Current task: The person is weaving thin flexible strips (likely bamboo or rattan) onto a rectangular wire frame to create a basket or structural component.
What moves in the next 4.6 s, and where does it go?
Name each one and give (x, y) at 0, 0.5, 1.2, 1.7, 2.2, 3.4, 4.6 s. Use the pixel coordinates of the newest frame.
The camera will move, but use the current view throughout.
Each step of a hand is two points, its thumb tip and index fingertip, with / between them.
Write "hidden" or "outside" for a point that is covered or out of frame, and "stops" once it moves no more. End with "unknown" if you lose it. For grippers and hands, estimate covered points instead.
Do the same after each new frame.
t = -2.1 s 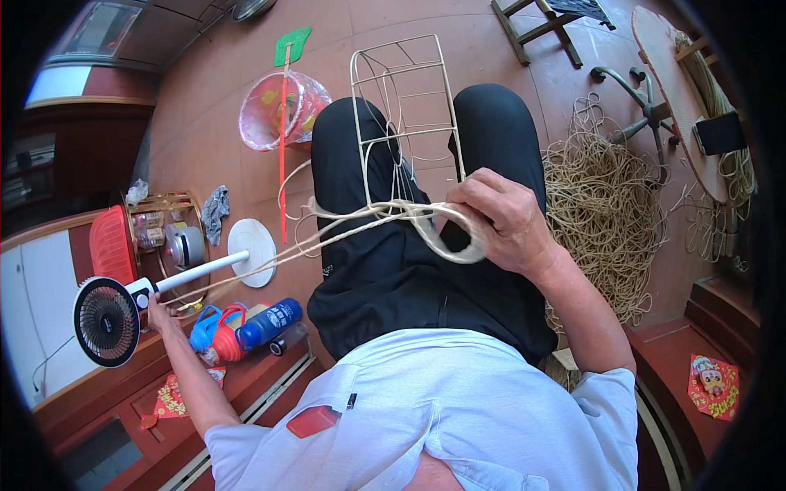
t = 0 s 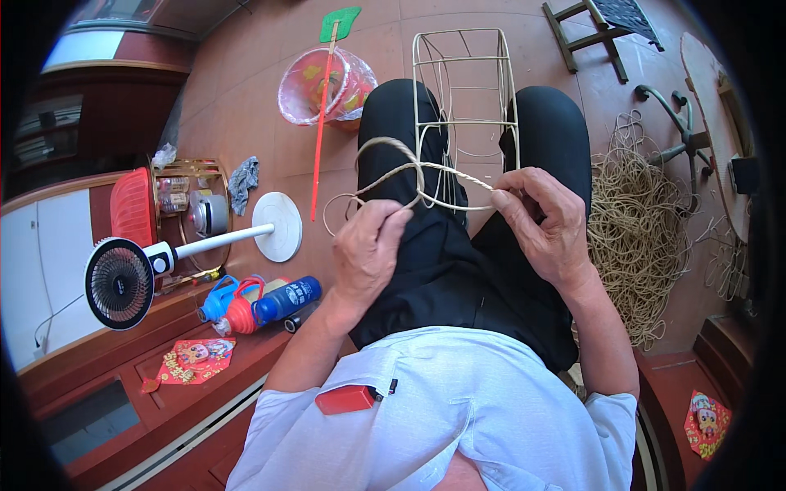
rectangular wire basket frame: (464, 120) (461, 117) (467, 122) (466, 122) (469, 122) (466, 119) (487, 68)
long tan weaving strand: (411, 166) (369, 208) (392, 204) (383, 225) (397, 213) (335, 234) (404, 139)
left hand: (409, 215)/(400, 201) (252, 304)/(246, 300) (341, 215)/(340, 205) (417, 250)/(439, 224) (478, 245)/(488, 205) (147, 265)/(155, 265) (352, 166)/(352, 167)
right hand: (499, 195)/(506, 190) (494, 195)/(499, 188) (500, 200)/(507, 194) (507, 211)/(507, 203) (523, 219)/(509, 203) (496, 210)/(508, 203) (510, 135)/(517, 137)

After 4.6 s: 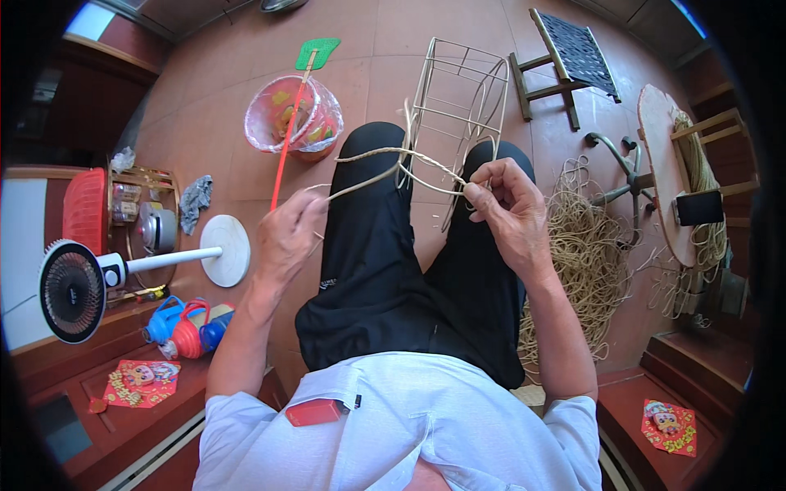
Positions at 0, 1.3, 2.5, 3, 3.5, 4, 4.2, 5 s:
long tan weaving strand: (368, 180) (375, 188) (396, 261) (295, 210) (367, 171) (331, 219) (326, 204) (341, 194)
left hand: (314, 202)/(314, 202) (328, 206)/(328, 187) (356, 300)/(341, 312) (60, 259)/(74, 267) (354, 210)/(352, 192) (229, 288)/(225, 292) (210, 307)/(206, 306) (259, 202)/(260, 178)
right hand: (468, 184)/(473, 186) (464, 193)/(464, 186) (453, 215)/(465, 190) (449, 202)/(462, 190) (453, 196)/(466, 193) stops

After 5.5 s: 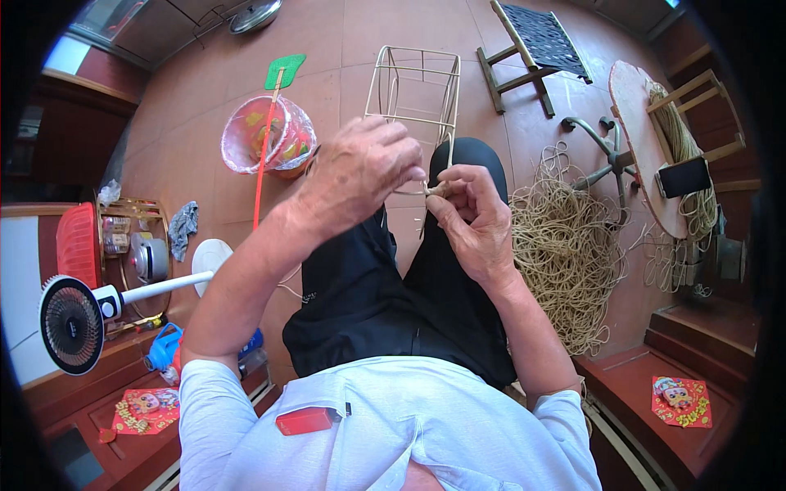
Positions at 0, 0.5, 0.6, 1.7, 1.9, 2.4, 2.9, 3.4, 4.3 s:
long tan weaving strand: (411, 191) (431, 146) (430, 148) (373, 123) (375, 126) (374, 143) (384, 251) (306, 272) (312, 246)
left hand: (421, 173)/(408, 161) (426, 119)/(412, 113) (427, 119)/(411, 112) (376, 201)/(373, 180) (414, 217)/(406, 179) (436, 212)/(434, 201) (357, 274)/(355, 286) (198, 340)/(198, 350) (225, 315)/(227, 317)
right hand: (428, 201)/(443, 184) (452, 202)/(457, 172) (453, 203)/(458, 173) (432, 196)/(433, 184) (433, 197)/(433, 186) (437, 194)/(433, 185) (426, 210)/(432, 195) (419, 205)/(427, 195) (419, 204)/(432, 194)

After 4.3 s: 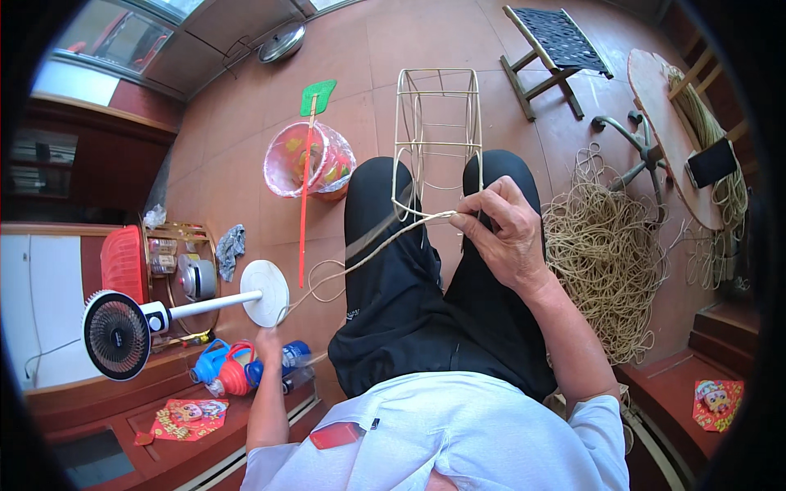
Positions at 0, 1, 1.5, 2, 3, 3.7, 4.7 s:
rectangular wire basket frame: (438, 142) (440, 144) (440, 140) (423, 154) (430, 178) (431, 195) (433, 189)
long tan weaving strand: (356, 264) (437, 195) (453, 164) (458, 178) (464, 206) (458, 194) (454, 156)
left hand: (271, 332)/(273, 334) (419, 189)/(413, 184) (444, 136)/(431, 136) (445, 178)/(431, 177) (450, 178)/(444, 171) (446, 117)/(433, 109) (439, 82)/(437, 87)
right hand: (453, 219)/(465, 208) (458, 215)/(467, 205) (488, 215)/(490, 184) (471, 203)/(479, 185) (475, 242)/(481, 214) (472, 281)/(479, 255) (473, 286)/(477, 264)

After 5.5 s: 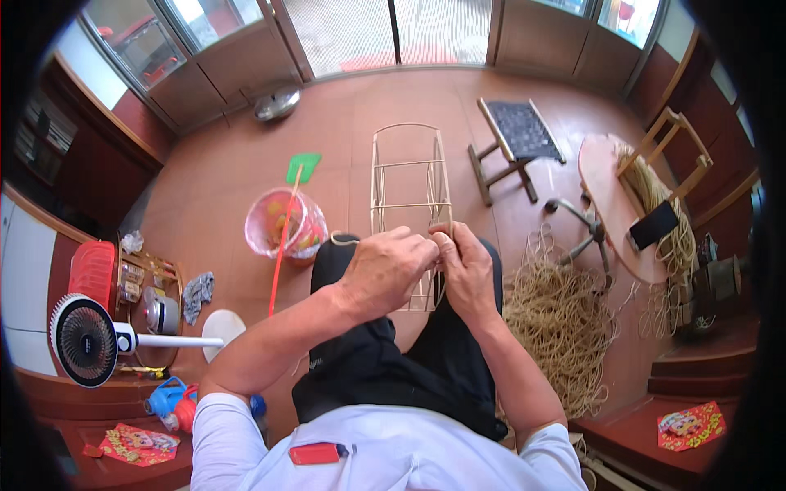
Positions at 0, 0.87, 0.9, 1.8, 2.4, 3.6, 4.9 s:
rectangular wire basket frame: (409, 209) (404, 263) (403, 264) (402, 270) (401, 269) (404, 272) (408, 277)
long tan weaving strand: (344, 241) (421, 263) (420, 263) (421, 245) (416, 230) (423, 234) (377, 254)
left hand: (426, 264)/(425, 256) (413, 229)/(409, 224) (414, 225)/(409, 220) (419, 188)/(411, 183) (411, 181)/(403, 178) (414, 211)/(401, 176) (326, 282)/(331, 271)
right hand: (436, 234)/(435, 230) (429, 311)/(428, 306) (428, 313)/(427, 309) (429, 329)/(434, 317) (428, 197)/(424, 186) (436, 195)/(430, 192) (439, 198)/(440, 198)

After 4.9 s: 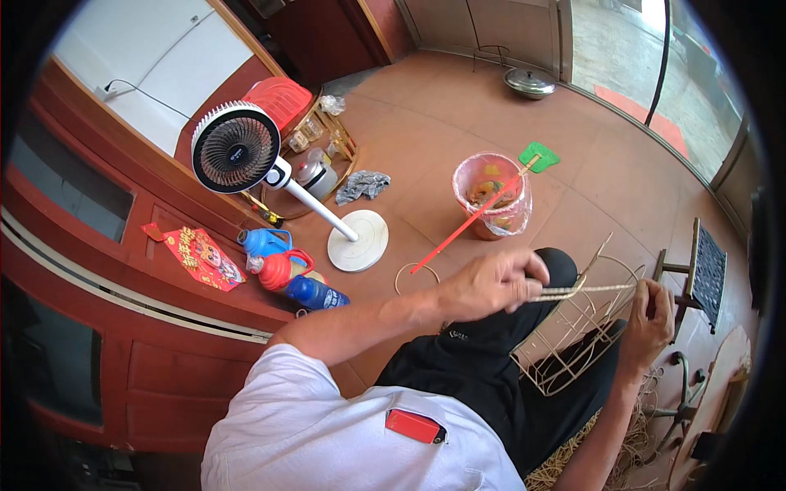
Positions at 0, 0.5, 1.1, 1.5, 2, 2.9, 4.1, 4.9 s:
rectangular wire basket frame: (577, 325) (585, 308) (578, 328) (580, 328) (577, 327) (573, 322) (586, 313) (598, 302)
long tan weaving strand: (583, 290) (431, 291) (487, 150) (524, 181) (550, 243) (611, 291) (547, 290) (558, 281)
left hand: (545, 281)/(548, 274) (666, 409)/(674, 400) (271, 50)/(278, 49) (313, 58)/(309, 51) (611, 297)/(623, 280) (603, 307)/(598, 307) (526, 370)/(544, 365) (522, 376)/(544, 372)
right hand: (646, 286)/(646, 286) (641, 295)/(643, 287) (642, 281)/(639, 288) (642, 275)/(640, 287) (639, 282)/(637, 283) (628, 274)/(626, 281) (583, 358)/(578, 368) (624, 348)/(613, 347)

